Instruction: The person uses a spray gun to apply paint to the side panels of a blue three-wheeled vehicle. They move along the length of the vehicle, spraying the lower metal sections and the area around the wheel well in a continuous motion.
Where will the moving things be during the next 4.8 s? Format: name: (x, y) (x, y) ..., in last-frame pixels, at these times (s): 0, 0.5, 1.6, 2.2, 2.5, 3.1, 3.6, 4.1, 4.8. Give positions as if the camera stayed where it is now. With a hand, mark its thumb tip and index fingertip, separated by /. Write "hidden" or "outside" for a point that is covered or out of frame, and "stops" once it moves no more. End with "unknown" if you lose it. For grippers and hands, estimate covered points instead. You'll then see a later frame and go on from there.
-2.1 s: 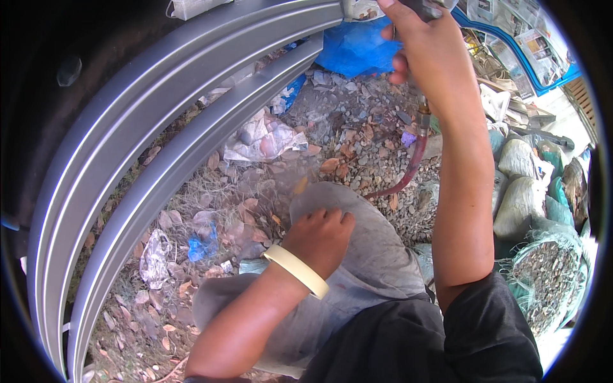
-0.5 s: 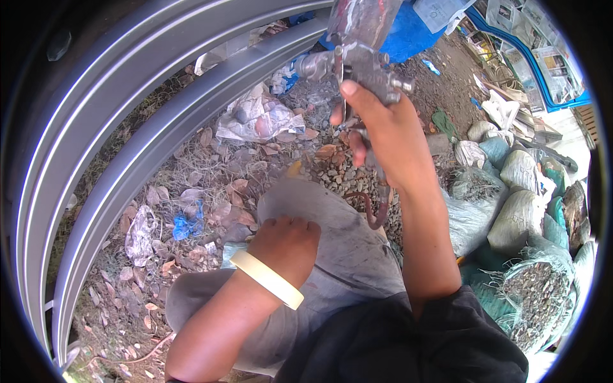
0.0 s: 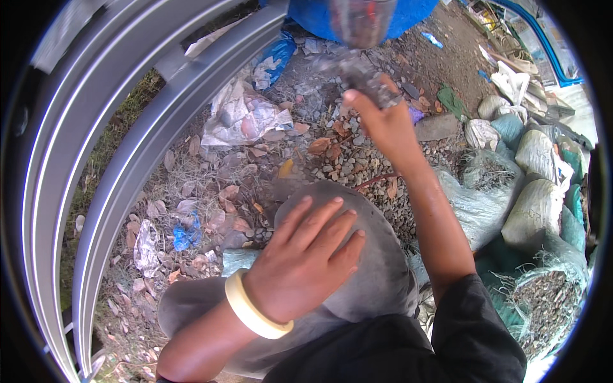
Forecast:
metal spray gun with paint cup: (360, 59) (335, 55) (363, 20) (364, 23) (337, 46) (231, 126) (253, 127) (179, 188) (122, 280)
red air hose: (378, 178) (390, 154) (399, 116) (399, 111) (380, 132) (335, 121) (161, 364) (182, 343) (176, 364)
left hand: (346, 271)/(357, 239) (443, 226)/(430, 192) (446, 187)/(430, 154) (447, 180)/(432, 153) (446, 167)/(434, 147) (450, 167)/(438, 148) (425, 224)/(421, 192) (410, 313)/(394, 293) (183, 357)/(177, 345)
right hand: (346, 94)/(353, 83) (341, 79)/(337, 75) (366, 30)/(356, 26) (365, 34)/(355, 38) (343, 65)/(335, 63) (267, 149)/(262, 133) (275, 155)/(263, 136) (200, 217)/(193, 204) (154, 305)/(140, 291)

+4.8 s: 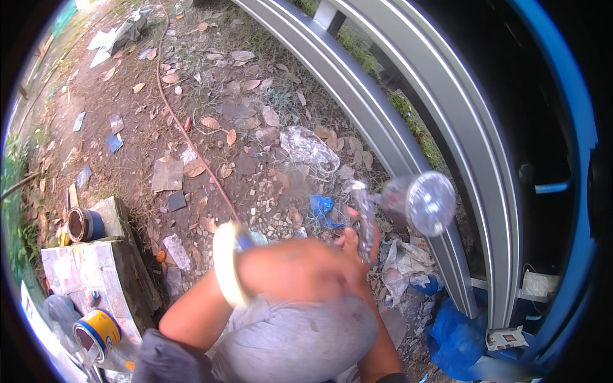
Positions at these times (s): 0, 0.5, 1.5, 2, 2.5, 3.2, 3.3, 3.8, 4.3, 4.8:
metal spray gun with paint cup: (388, 209) (395, 221) (313, 89) (402, 97) (398, 72) (466, 94) (465, 65) outside (425, 8) outside
red air hose: (211, 177) (226, 197) (210, 188) (330, 258) (338, 254) (365, 244) (369, 244) (370, 224) (324, 181) (227, 100)
left hand: (340, 296)/(351, 290) (336, 256)/(345, 254) (293, 156)/(304, 149) (382, 193)/(394, 188) (389, 177)/(398, 173) (357, 217)/(364, 183) (358, 244)/(370, 200) outside/(384, 372) outside/(359, 367) (320, 247)/(323, 235)
right hand: (344, 228)/(359, 211) (353, 234)/(357, 227) (280, 122)/(293, 112) (361, 141)/(381, 125) (363, 114)/(384, 110) (389, 121)/(415, 101) (397, 92)/(426, 79) (412, 17)/(440, 19) (356, 50)/(384, 21) outside

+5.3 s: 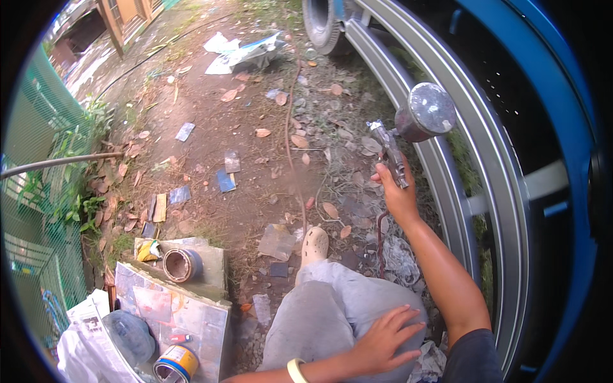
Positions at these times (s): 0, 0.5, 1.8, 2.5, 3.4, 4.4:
metal spray gun with paint cup: (398, 136) (341, 136) outside outside outside (474, 8)
red air hose: (380, 244) (298, 145) outside outside outside outside
left hand: (416, 350)/(420, 324) (391, 252)/(377, 235) outside outside (221, 16)/(221, 24) (227, 22)/(227, 25)
right hand: (378, 165)/(385, 147) (327, 157)/(335, 147) outside outside outside outside/(440, 13)

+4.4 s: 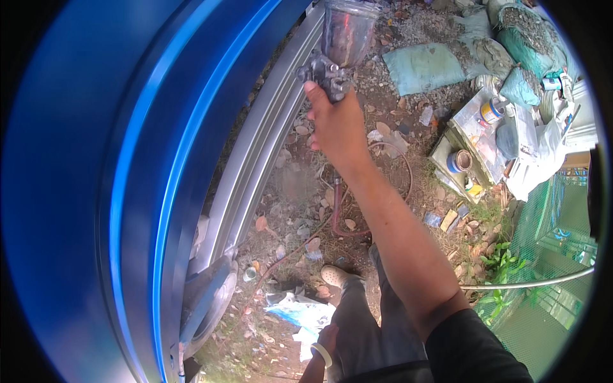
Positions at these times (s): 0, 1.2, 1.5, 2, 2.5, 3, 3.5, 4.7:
metal spray gun with paint cup: (335, 59) (380, 29) (389, 27) (301, 195) (355, 113) (284, 241) (263, 235) (348, 63)
red air hose: (340, 225) (417, 149) (395, 145) (413, 184) (363, 248) (384, 236) (361, 255) (347, 178)
left hand: (336, 329)/(336, 329) (349, 307)/(348, 304) (360, 299)/(358, 295) (361, 310)/(359, 306) (351, 330)/(351, 327) (352, 329)/(352, 324) (354, 330)/(353, 325) (384, 300)/(380, 297)
right hand: (309, 85)/(321, 95) (371, 49)/(380, 52) (377, 44)/(385, 47) (315, 231)/(321, 211) (338, 152)/(352, 142) (286, 274)/(295, 257) (255, 265)/(265, 253) (333, 81)/(341, 81)

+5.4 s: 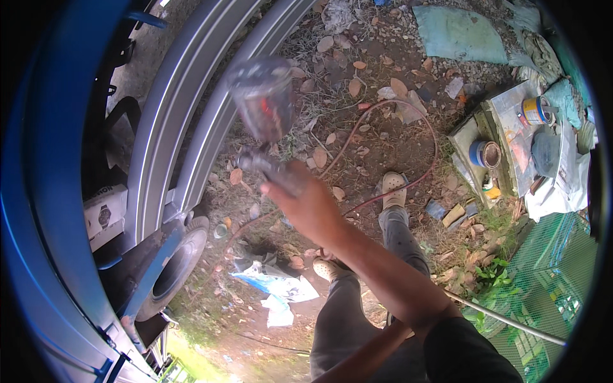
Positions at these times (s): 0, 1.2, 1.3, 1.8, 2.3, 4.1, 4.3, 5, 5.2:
metal spray gun with paint cup: (266, 144) (344, 61) (361, 42) (346, 54) (232, 193) (175, 282) (168, 289) (181, 271) (193, 265)
red air hose: (407, 187) (376, 156) (371, 146) (341, 162) (303, 233) (279, 281) (277, 282) (286, 275) (291, 277)
left hand: (423, 296)/(429, 288) (373, 213)/(365, 198) (358, 210)/(351, 196) (370, 225)/(364, 209) (360, 262)/(356, 250) (326, 320)/(310, 330) (333, 316)/(313, 322) (337, 304)/(319, 315) (335, 300)/(317, 312)
right hand: (265, 183)/(280, 172) (349, 92)/(347, 82) (359, 69)/(359, 61) (342, 82)/(346, 74) (253, 213)/(255, 200) (190, 284)/(187, 268) (182, 289)/(182, 272) (201, 271)/(202, 256) (213, 269)/(216, 252)

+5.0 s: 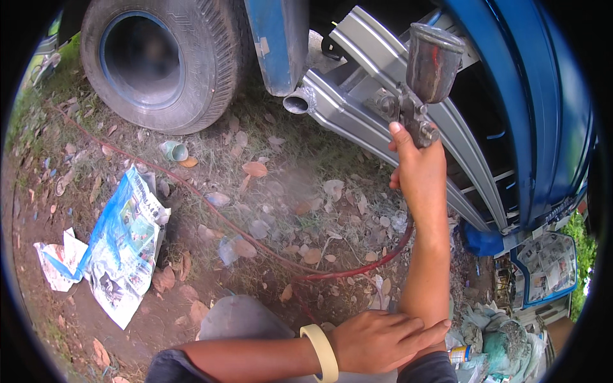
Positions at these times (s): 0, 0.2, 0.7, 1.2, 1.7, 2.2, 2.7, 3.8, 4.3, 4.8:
metal spray gun with paint cup: (417, 101) (421, 122) (414, 136) (424, 128) (476, 141) (509, 110) (512, 91) (431, 24) (395, 15) outside
red air hose: (364, 268) (354, 279) (323, 247) (331, 260) (418, 253) (545, 204) (545, 147) (453, 53) (357, 56) (341, 10)
left hand: (410, 346)/(449, 320) (409, 341)/(445, 316) (413, 341)/(446, 315) (411, 346)/(444, 324) (387, 328)/(392, 321) (306, 377)/(299, 344) outside unknown
right hand: (396, 124)/(403, 133) (397, 145)/(403, 155) (380, 157)/(389, 158) (392, 147)/(397, 154) (475, 155)/(458, 151) (508, 113)/(493, 123) (504, 80)/(493, 98) outside/(389, 18) outside/(355, 16) outside

